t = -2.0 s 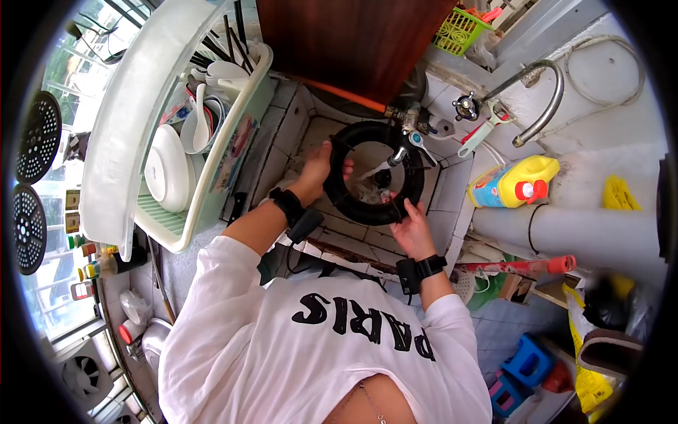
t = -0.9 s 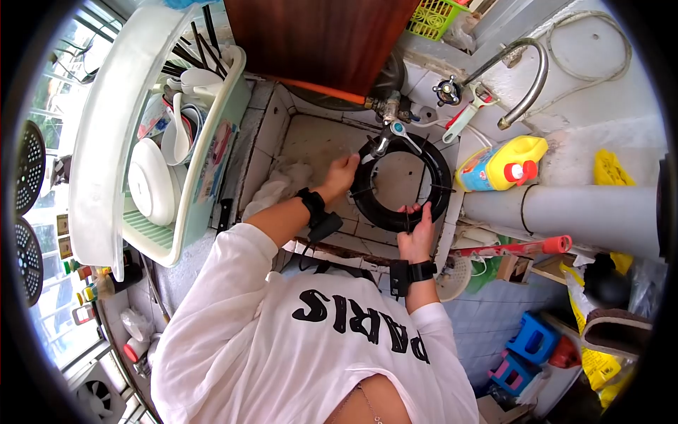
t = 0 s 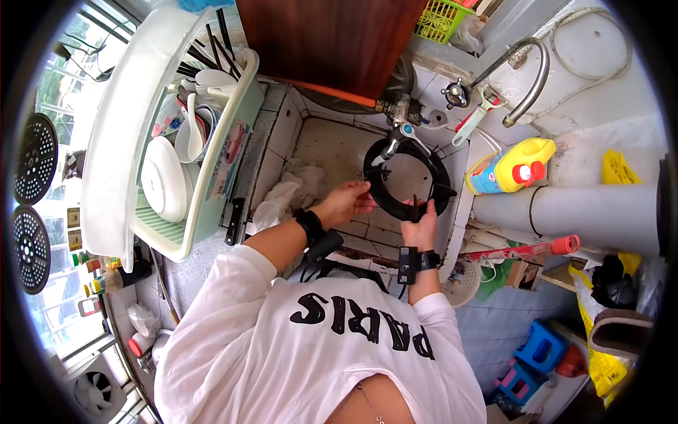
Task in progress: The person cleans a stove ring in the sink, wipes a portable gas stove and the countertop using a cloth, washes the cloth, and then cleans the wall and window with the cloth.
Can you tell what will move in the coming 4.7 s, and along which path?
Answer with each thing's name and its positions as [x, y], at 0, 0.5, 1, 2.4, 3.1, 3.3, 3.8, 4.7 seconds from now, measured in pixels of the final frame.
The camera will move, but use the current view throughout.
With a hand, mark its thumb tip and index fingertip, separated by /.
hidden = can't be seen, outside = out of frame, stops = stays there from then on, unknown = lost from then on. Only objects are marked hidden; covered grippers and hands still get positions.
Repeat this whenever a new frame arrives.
black stove ring: [408, 178] [385, 191] [363, 185] [337, 192] [396, 176] [395, 175] [385, 170] [341, 197]
left hand: [367, 179]/[369, 185] [347, 176]/[342, 161] [348, 187]/[342, 193] [340, 176]/[340, 186] [394, 153]/[398, 168] [388, 144]/[393, 159] [375, 144]/[386, 158] [332, 215]/[344, 205]
right hand: [432, 196]/[425, 197] [426, 187]/[412, 187] [395, 163]/[391, 162] [380, 140]/[375, 135] [400, 182]/[396, 181] [384, 191]/[380, 178] [379, 183]/[379, 174] [416, 166]/[416, 147]

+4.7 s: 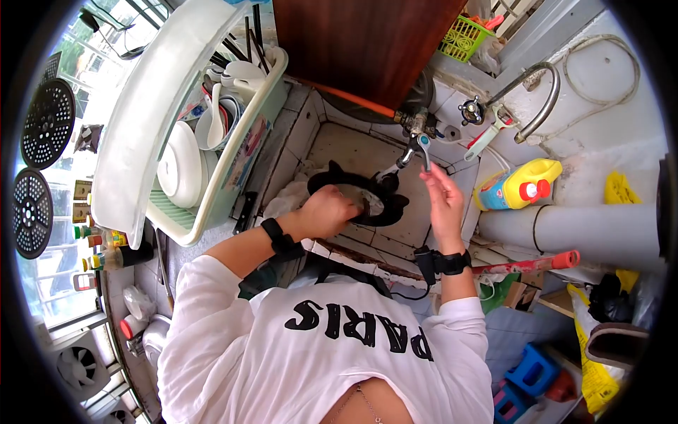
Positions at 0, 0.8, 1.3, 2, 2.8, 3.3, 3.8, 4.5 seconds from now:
black stove ring: [358, 197] [384, 246] [322, 278] [190, 307] [200, 263] stops
small white cloth: [368, 201] [368, 201] [368, 201] [368, 201] [375, 200] [377, 195] [380, 190] [386, 182]
left hand: [343, 216]/[356, 208] [361, 254]/[356, 243] [315, 295]/[323, 282] [211, 342]/[193, 332] [328, 238]/[326, 217] [347, 199]/[349, 180] [440, 174]/[453, 151] [376, 182]/[374, 176]
right hand: [429, 176]/[431, 157] [432, 206]/[431, 197] [380, 245]/[376, 221] [214, 275]/[213, 270] [385, 204]/[386, 195] [384, 189]/[380, 185] [393, 163]/[389, 161] [394, 160]/[391, 161]

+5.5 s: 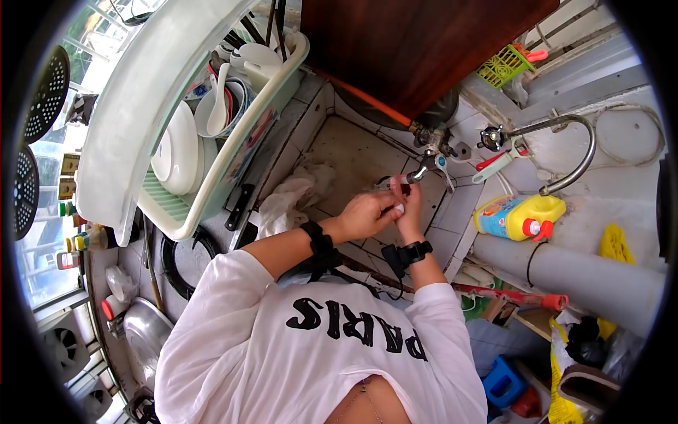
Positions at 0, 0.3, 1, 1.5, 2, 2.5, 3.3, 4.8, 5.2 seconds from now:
small white cloth: [398, 208] [391, 190] [398, 216] [389, 199] [411, 193] [379, 181] [393, 186] [382, 181] [335, 222]
left hand: [397, 211]/[397, 205] [390, 190]/[386, 184] [397, 220]/[393, 213] [387, 200]/[386, 200] [418, 183]/[418, 177] [374, 157]/[376, 156] [382, 164]/[391, 173] [390, 174]/[377, 184] [335, 220]/[338, 206]
right hand: [392, 177]/[395, 179] [397, 178]/[393, 181] [399, 183]/[400, 204] [397, 186]/[396, 198] [418, 189]/[413, 179] [389, 188]/[388, 186] [409, 184]/[399, 175] [406, 206]/[403, 199] [346, 217]/[344, 204]

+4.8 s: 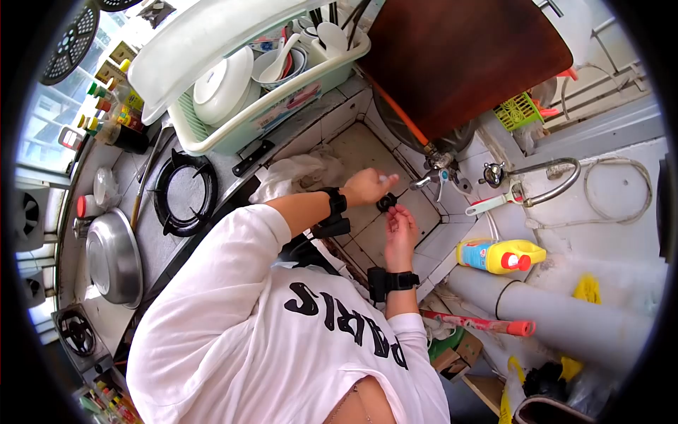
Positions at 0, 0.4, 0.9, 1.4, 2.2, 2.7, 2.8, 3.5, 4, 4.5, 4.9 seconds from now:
small white cloth: [388, 180] [343, 190] [170, 303] [140, 395] [111, 382] [85, 360] [70, 359] [51, 325] [66, 356] [92, 349] [93, 353]
left hand: [397, 176]/[382, 184] [337, 193]/[343, 186] [164, 307]/[169, 302] [150, 405]/[148, 403] [106, 390]/[104, 390] [94, 385]/[89, 385] [89, 383]/[84, 386] [81, 373]/[78, 374] stops
right hand: [401, 211]/[400, 204] [347, 198]/[348, 188] [168, 300]/[164, 294] [126, 386]/[125, 386] [108, 367]/[111, 369] [79, 355]/[79, 354] [66, 358]/[64, 354] [51, 323]/[52, 324] [70, 356]/[66, 356] [97, 353]/[92, 349] [97, 357]/[91, 353]

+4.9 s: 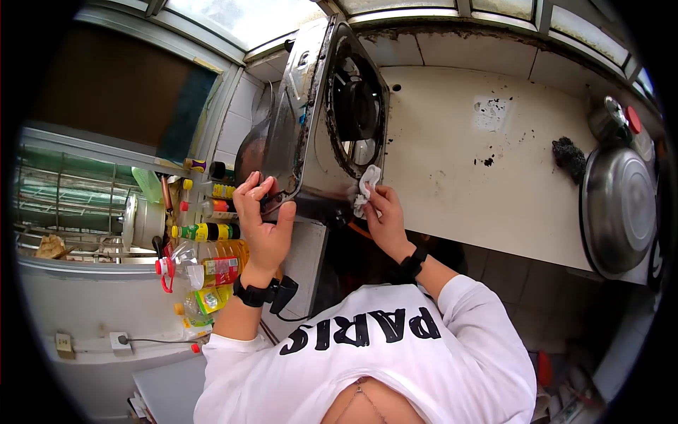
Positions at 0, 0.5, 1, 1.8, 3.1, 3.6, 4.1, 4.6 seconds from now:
small white cloth: [367, 188] [367, 178] [358, 165] [371, 147] [412, 120] [395, 131] [381, 163] [411, 82]
portable steel gas stove: [333, 119] [332, 119] [334, 117] [334, 116] [325, 131] [331, 129] [331, 132] [274, 173]
left hand: [294, 201]/[271, 180] [291, 201]/[260, 169] [322, 120]/[269, 88] [331, 107]/[280, 72] [280, 155]/[228, 91] [289, 149]/[238, 90] [285, 146]/[238, 87] [222, 216]/[172, 191]
right hand: [366, 202]/[364, 183] [370, 191]/[368, 177] [363, 182]/[359, 164] [378, 152]/[376, 151] [410, 116]/[407, 106] [406, 139]/[400, 126] [401, 167]/[387, 161] [425, 86]/[415, 76]

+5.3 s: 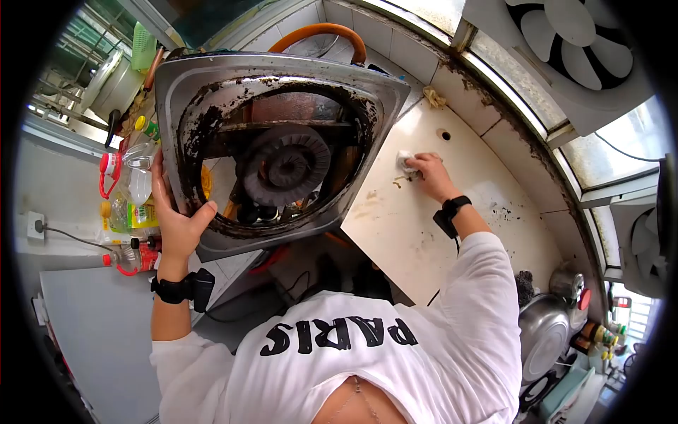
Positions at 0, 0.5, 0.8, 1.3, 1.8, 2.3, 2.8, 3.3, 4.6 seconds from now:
small white cloth: [406, 162] [397, 137] [363, 175] [354, 169] [339, 178] [346, 195] [357, 202] [363, 221] [484, 222]
portable steel gas stove: [275, 154] [265, 151] [258, 151] [236, 153] [233, 157] [238, 158] [229, 165] [226, 176] [328, 169]
left hand: [209, 200]/[164, 150] [201, 193]/[164, 151] [198, 194]/[167, 156] [183, 201]/[165, 177] [186, 206]/[168, 182] [189, 202]/[173, 174] [179, 200]/[170, 180] [181, 210]/[170, 191] [267, 160]/[261, 88]
right hand: [423, 171]/[408, 161] [407, 138]/[396, 128] [374, 178]/[359, 172] [349, 182]/[336, 176] [341, 188]/[325, 186] [350, 205]/[333, 200] [370, 205]/[358, 204] [365, 229]/[360, 232] [496, 228]/[489, 218]

